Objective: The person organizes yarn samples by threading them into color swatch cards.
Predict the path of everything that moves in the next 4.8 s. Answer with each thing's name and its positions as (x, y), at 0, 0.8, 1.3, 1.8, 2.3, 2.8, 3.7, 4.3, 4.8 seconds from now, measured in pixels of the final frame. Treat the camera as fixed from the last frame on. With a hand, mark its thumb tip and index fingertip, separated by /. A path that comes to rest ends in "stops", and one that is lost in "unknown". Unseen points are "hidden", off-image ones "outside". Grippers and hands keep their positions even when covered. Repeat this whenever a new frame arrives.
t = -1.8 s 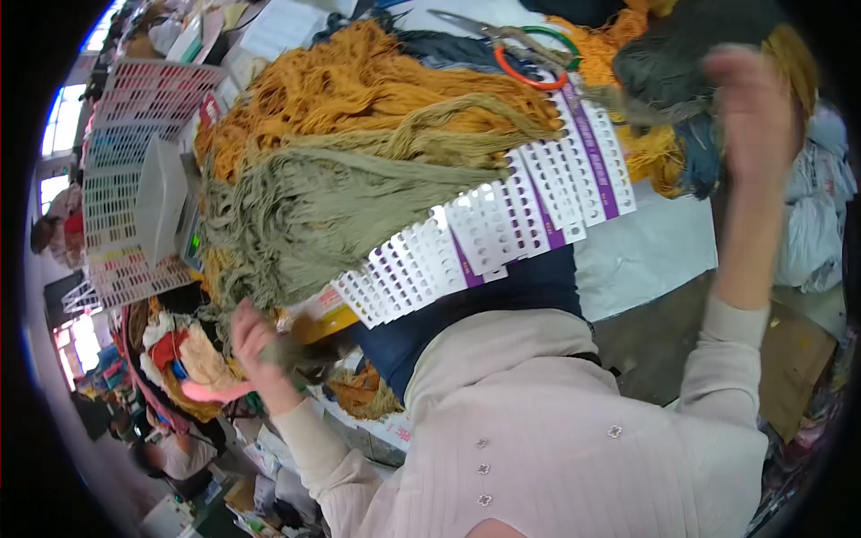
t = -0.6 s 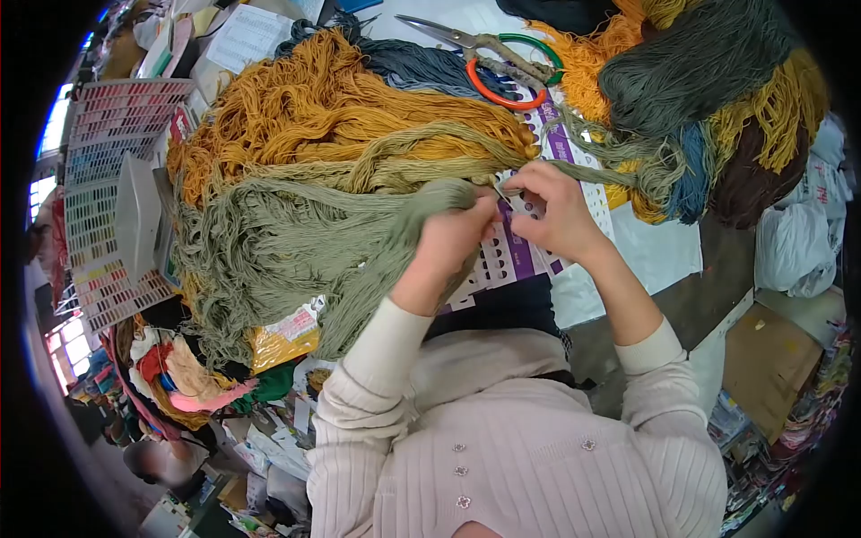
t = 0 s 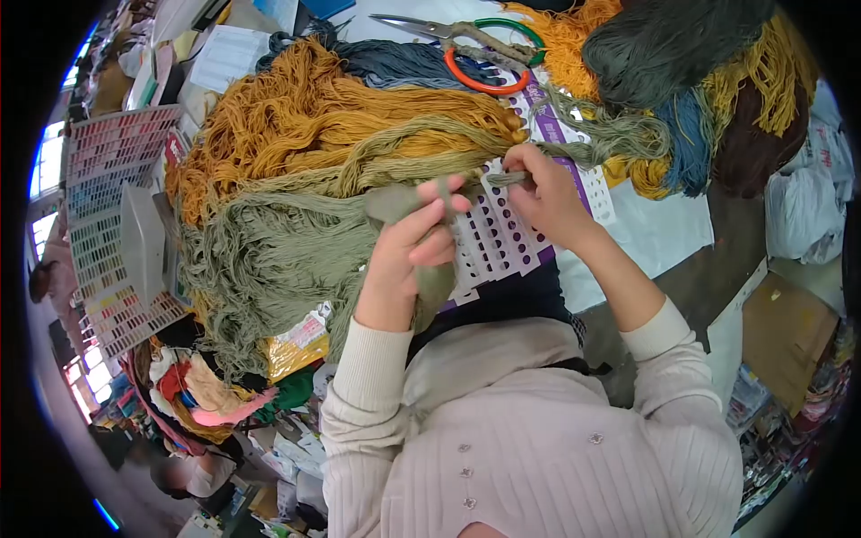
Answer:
sage green yarn hank: (408, 222) (399, 263) (355, 242) (369, 267) (277, 354) (319, 386) (377, 244) (422, 214) (417, 204)
small bunch of sage green yarn strands: (599, 137) (521, 167) (440, 198) (415, 214) (352, 211) hidden hidden hidden hidden
small bunch of sage green yarn strands: hidden hidden hidden hidden hidden (364, 328) (640, 107) (637, 120) (633, 133)
left hand: (447, 205)/(463, 191) (388, 187)/(400, 196) (405, 210)/(409, 189) (348, 234)/(331, 218) (193, 344)/(195, 311) (287, 331)/(315, 328) (437, 199)/(448, 187) (499, 185)/(503, 195) (461, 184)/(463, 186)
right hand: (513, 191)/(510, 170) (505, 193)/(498, 183) (498, 186)/(487, 176) (492, 204)/(490, 167) (488, 203)/(485, 173) (381, 345)/(372, 339) (534, 153)/(534, 150) (514, 227)/(510, 180) (522, 199)/(516, 169)

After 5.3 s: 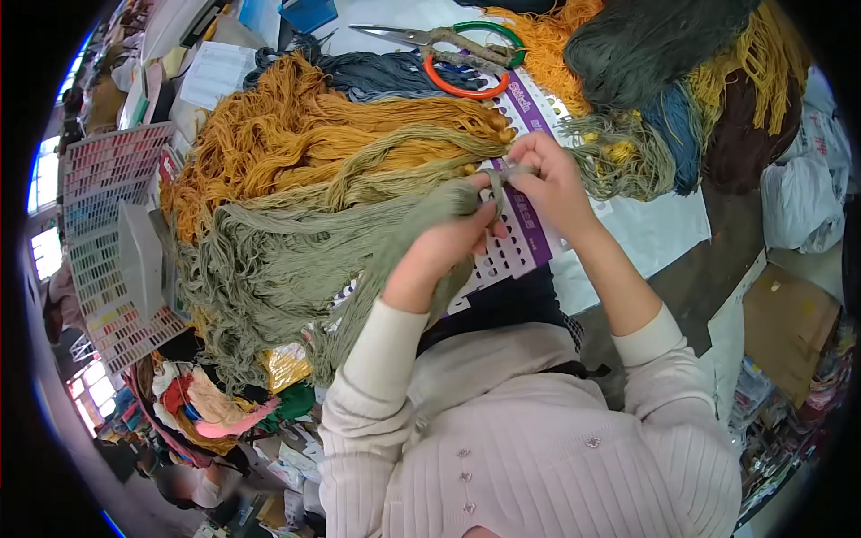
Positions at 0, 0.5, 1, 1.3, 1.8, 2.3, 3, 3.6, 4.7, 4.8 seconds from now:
sage green yarn hank: (433, 215) (423, 233) (307, 270) (415, 201) (299, 296) (307, 369) (286, 388) (427, 216) stops
small bunch of sage green yarn strands: (612, 155) (535, 152) (391, 209) (442, 187) (354, 215) (320, 257) hidden hidden hidden hidden
small bunch of sage green yarn strands: hidden hidden hidden hidden hidden (354, 342) (563, 214) (650, 126) (648, 132) (645, 134)
left hand: (495, 199)/(503, 195) (437, 183)/(442, 186) (293, 233)/(287, 206) (466, 201)/(466, 203) (208, 248)/(224, 236) (275, 380)/(327, 399) (215, 414)/(213, 412) (515, 174)/(519, 182) (470, 185)/(477, 186) (457, 189)/(468, 184)
right hand: (516, 179)/(515, 163) (501, 193)/(498, 190) (497, 192)/(487, 181) (507, 179)/(495, 171) (484, 209)/(475, 183) (369, 320)/(359, 333) unknown

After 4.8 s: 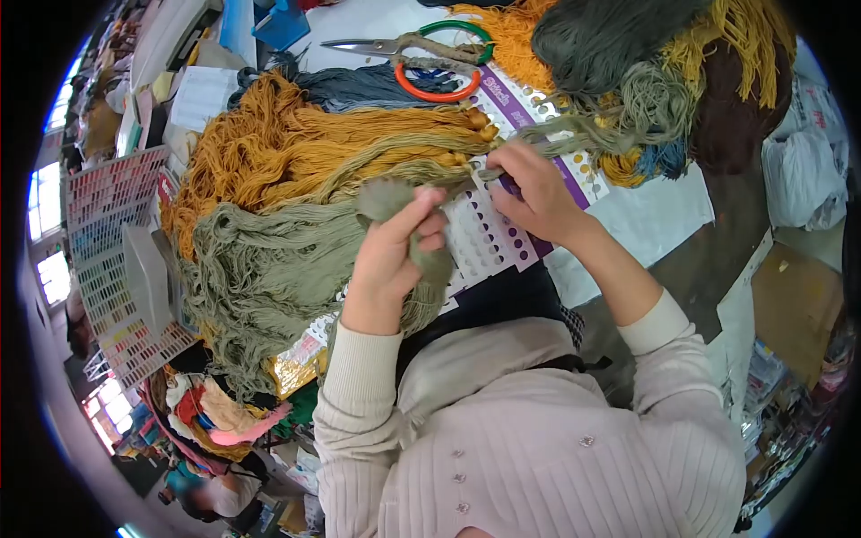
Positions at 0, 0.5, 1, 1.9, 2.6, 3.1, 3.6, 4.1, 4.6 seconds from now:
sage green yarn hank: (404, 222) (412, 201) (304, 288) (305, 305) (276, 515) (291, 434) (282, 435) (278, 431) (336, 424)
small bunch of sage green yarn strands: (619, 118) (570, 128) (362, 208) (351, 231) hidden hidden hidden hidden hidden
small bunch of sage green yarn strands: hidden hidden hidden hidden hidden hidden hidden (258, 434) (248, 418)
left hand: (425, 193)/(437, 187) (451, 177)/(461, 181) (210, 238)/(216, 251) (241, 259)/(250, 255) outside/(246, 526) (266, 425)/(272, 396) (270, 433)/(263, 420) (265, 423)/(262, 417) (320, 445)/(322, 452)
right hand: (501, 193)/(497, 165) (502, 176)/(499, 183) (488, 189)/(479, 180) (479, 203)/(462, 173) (468, 190)/(453, 160) (283, 422)/(283, 418) (270, 421)/(269, 421) (261, 421)/(266, 425) (185, 396)/(191, 397)

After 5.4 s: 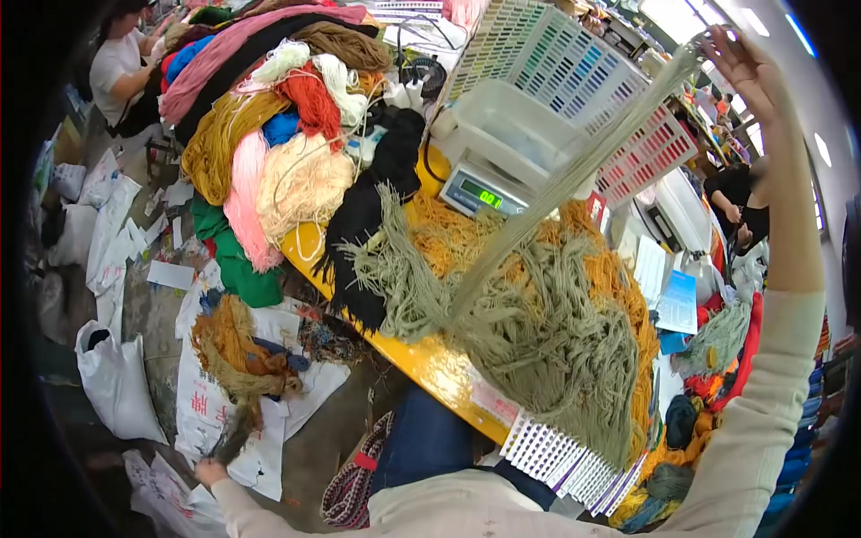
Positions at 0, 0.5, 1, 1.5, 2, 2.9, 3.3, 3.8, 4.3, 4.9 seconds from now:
sage green yarn hank: (235, 437) (266, 419) (354, 370) (422, 374) (410, 375) (507, 428) (535, 467) (546, 465) (368, 369) (622, 460)
small bunch of sage green yarn strands: (572, 182) (539, 131) (534, 147) (534, 147) (534, 147) (590, 362) (620, 406) (667, 451) (666, 510) (659, 510)
left hand: (211, 462)/(209, 461) (231, 401)/(235, 407) (361, 360)/(373, 357) (438, 363)/(460, 347) (434, 367)/(456, 359) (535, 423)/(545, 411) (555, 457)/(557, 443) (560, 437)/(561, 445) (347, 283)/(361, 283) (627, 478)/(621, 481)
right hand: (741, 32)/(726, 25) (592, 111)/(589, 110) (548, 284)/(546, 274) (456, 373)/(448, 368) (508, 299)/(499, 291) (562, 444)/(548, 418) (580, 474)/(569, 478) (664, 471)/(673, 462) (735, 525)/(735, 521) (634, 484)/(634, 483)

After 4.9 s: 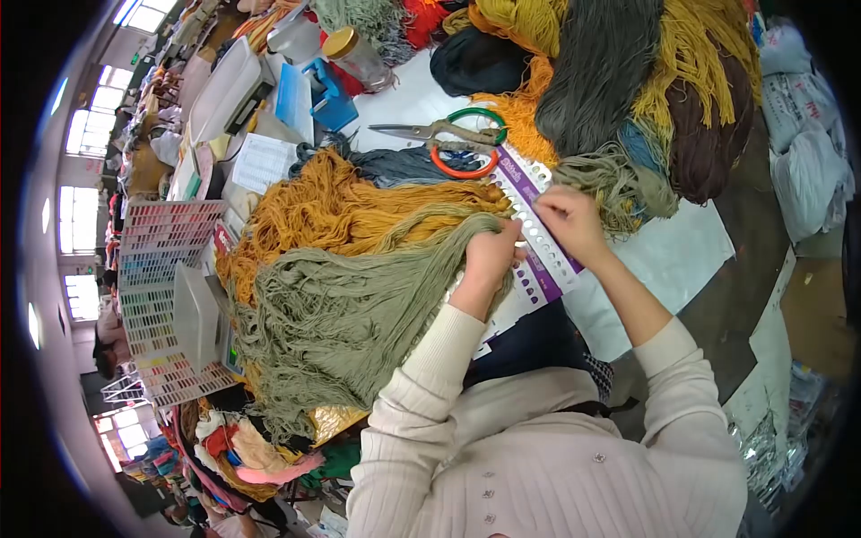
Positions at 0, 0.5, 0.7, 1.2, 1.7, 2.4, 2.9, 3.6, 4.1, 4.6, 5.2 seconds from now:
sage green yarn hank: (464, 245) (466, 256) (471, 254) (454, 267) (473, 257) (401, 311) (452, 265) (322, 331) (389, 422) (379, 476) (413, 463)
small bunch of sage green yarn strands: (616, 184) (600, 192) (600, 193) (605, 197) (588, 196) (451, 245) (475, 247) (375, 259) hidden hidden hidden
left hand: (518, 222)/(521, 235) (512, 237)/(515, 245) (519, 240)/(518, 245) (489, 242)/(492, 241) (528, 245)/(532, 239) (356, 248)/(370, 254) (501, 246)/(501, 247) (232, 299)/(241, 299) (367, 535)/(376, 519) (370, 521)/(381, 521) (358, 506)/(363, 494)
right hand: (540, 208)/(540, 204) (527, 263)/(522, 235) (533, 253)/(527, 231) (532, 251)/(527, 231) (540, 224)/(533, 205) (522, 239)/(516, 231) (517, 228)/(507, 221) (506, 251)/(500, 227) (375, 497)/(338, 483) (344, 519)/(333, 514) (395, 508)/(389, 511)

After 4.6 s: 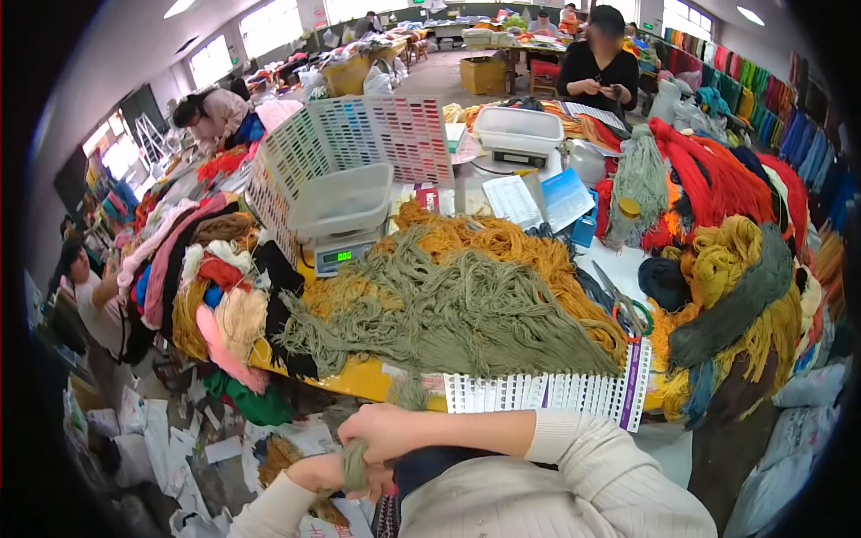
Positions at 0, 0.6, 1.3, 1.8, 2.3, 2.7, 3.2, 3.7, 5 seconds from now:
sage green yarn hank: (357, 457) (389, 474) (301, 468) (250, 463) (300, 476) stops
left hand: (382, 482)/(390, 489) (330, 461)/(353, 457) (223, 473)/(220, 467) (263, 504)/(258, 502) (254, 460)/(253, 459) (202, 376)/(202, 373) (431, 379)/(443, 371) (369, 267)/(369, 263) (449, 274)/(470, 211)
right hand: (368, 460)/(353, 446) (377, 491)/(362, 489) (384, 472)/(354, 451) (404, 467)/(385, 455) (348, 510)/(345, 503) (315, 518)/(312, 513) (441, 453)/(430, 452) (523, 422)/(507, 403) (525, 419)/(509, 402)

